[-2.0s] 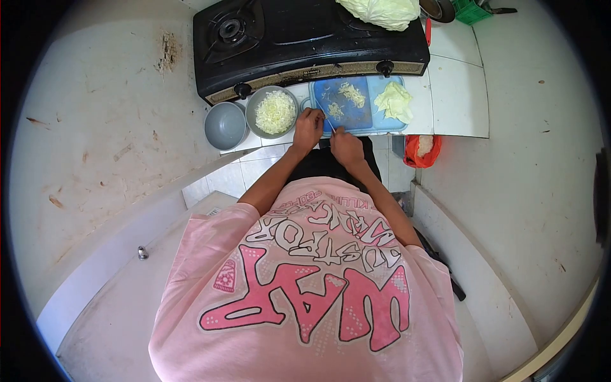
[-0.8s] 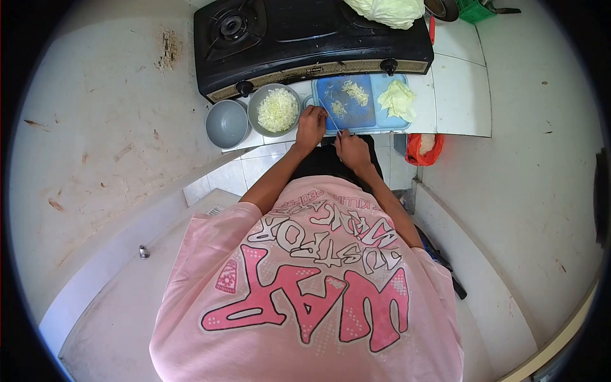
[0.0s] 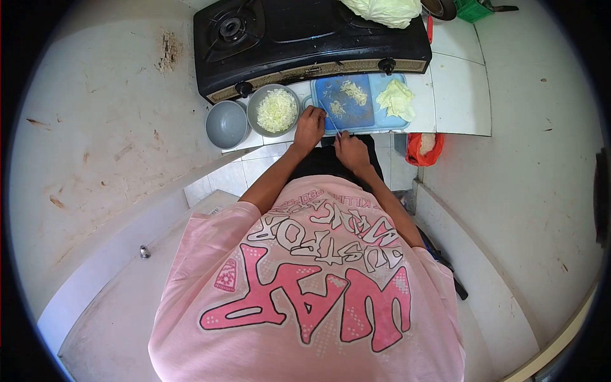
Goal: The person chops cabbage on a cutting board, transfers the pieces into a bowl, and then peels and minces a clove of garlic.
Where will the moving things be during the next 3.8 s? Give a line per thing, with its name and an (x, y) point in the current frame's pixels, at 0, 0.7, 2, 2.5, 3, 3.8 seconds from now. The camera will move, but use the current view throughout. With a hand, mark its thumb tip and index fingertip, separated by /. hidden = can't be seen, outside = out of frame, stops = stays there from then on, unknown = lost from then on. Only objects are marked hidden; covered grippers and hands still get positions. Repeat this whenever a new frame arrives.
kitchen knife with dark red handle: (334, 125) (335, 124) (332, 124) (353, 105) (334, 127) (347, 105)
small heap of cabbage shreds: (337, 108) (337, 108) (337, 108) (354, 97) stops
left hand: (321, 117)/(323, 114) (321, 118)/(322, 114) (320, 119)/(321, 116) (325, 116)/(327, 111) (316, 111)/(318, 102) (325, 110)/(328, 101)
right hand: (336, 140)/(345, 141) (336, 138)/(345, 138) (335, 137)/(343, 138) (354, 116)/(363, 116) (340, 141)/(349, 140) (346, 118)/(353, 119)

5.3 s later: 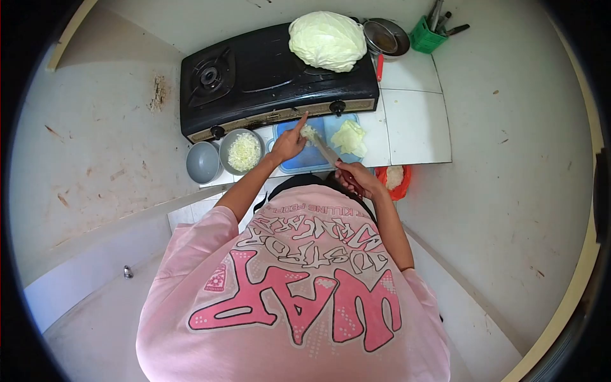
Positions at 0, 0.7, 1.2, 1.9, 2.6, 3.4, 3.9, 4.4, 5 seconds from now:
kitchen knife with dark red handle: (331, 158) (376, 176) (341, 154) stops
piece of cabbage leaf: hidden (342, 132) (320, 137) (343, 125) (360, 130) (357, 139) (359, 143) (358, 147) (356, 149)
left hand: (305, 141)/(307, 114) (339, 133)/(339, 133) (312, 140)/(313, 137) (333, 127)/(333, 121) (356, 137)/(359, 124) (353, 140)/(353, 135) (357, 143)/(353, 136) (356, 147)/(354, 142) (353, 147)/(355, 139)
right hand: (338, 162)/(339, 177) (376, 185)/(372, 197) (340, 163)/(346, 164) (360, 137)/(361, 134) (364, 139)/(365, 134) (365, 144)/(366, 140) (366, 146)/(367, 145) (368, 150)/(367, 150) (362, 151)/(364, 149)

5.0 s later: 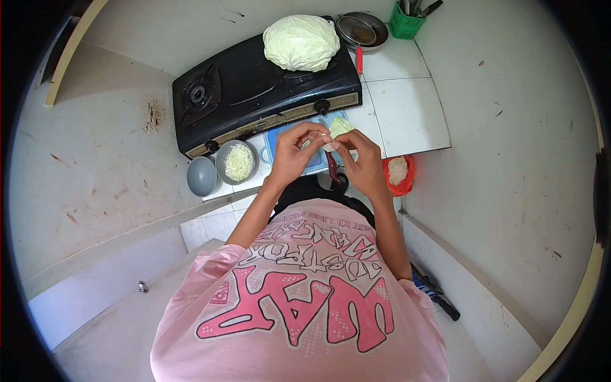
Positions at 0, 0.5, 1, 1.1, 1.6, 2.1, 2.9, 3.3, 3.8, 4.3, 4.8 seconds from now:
kitchen knife with dark red handle: (329, 154) (329, 154) (329, 154) (329, 154) (329, 154) (329, 154) (329, 154) (329, 154) (329, 154) (322, 143) (322, 144)
piece of cabbage leaf: (329, 143) (329, 143) (328, 142) (328, 142) (330, 139) (331, 138) (324, 143) (317, 148) (288, 150) (276, 153) (277, 151)
left hand: (327, 141)/(328, 134) (327, 142)/(327, 136) (326, 146)/(326, 139) (326, 145)/(326, 138) (328, 144)/(326, 138) (330, 141)/(328, 135) (324, 145)/(325, 140) (317, 152)/(320, 144) (288, 154)/(287, 144) (277, 150)/(275, 151) (281, 154)/(275, 151)
right hand: (334, 144)/(338, 142) (336, 144)/(338, 142) (336, 147)/(338, 144) (336, 148)/(338, 145) (336, 147)/(340, 143) (335, 145)/(337, 143) (330, 149)/(329, 144) (327, 156)/(325, 149) (296, 157)/(292, 159) (322, 161)/(331, 153) (322, 162)/(331, 153)

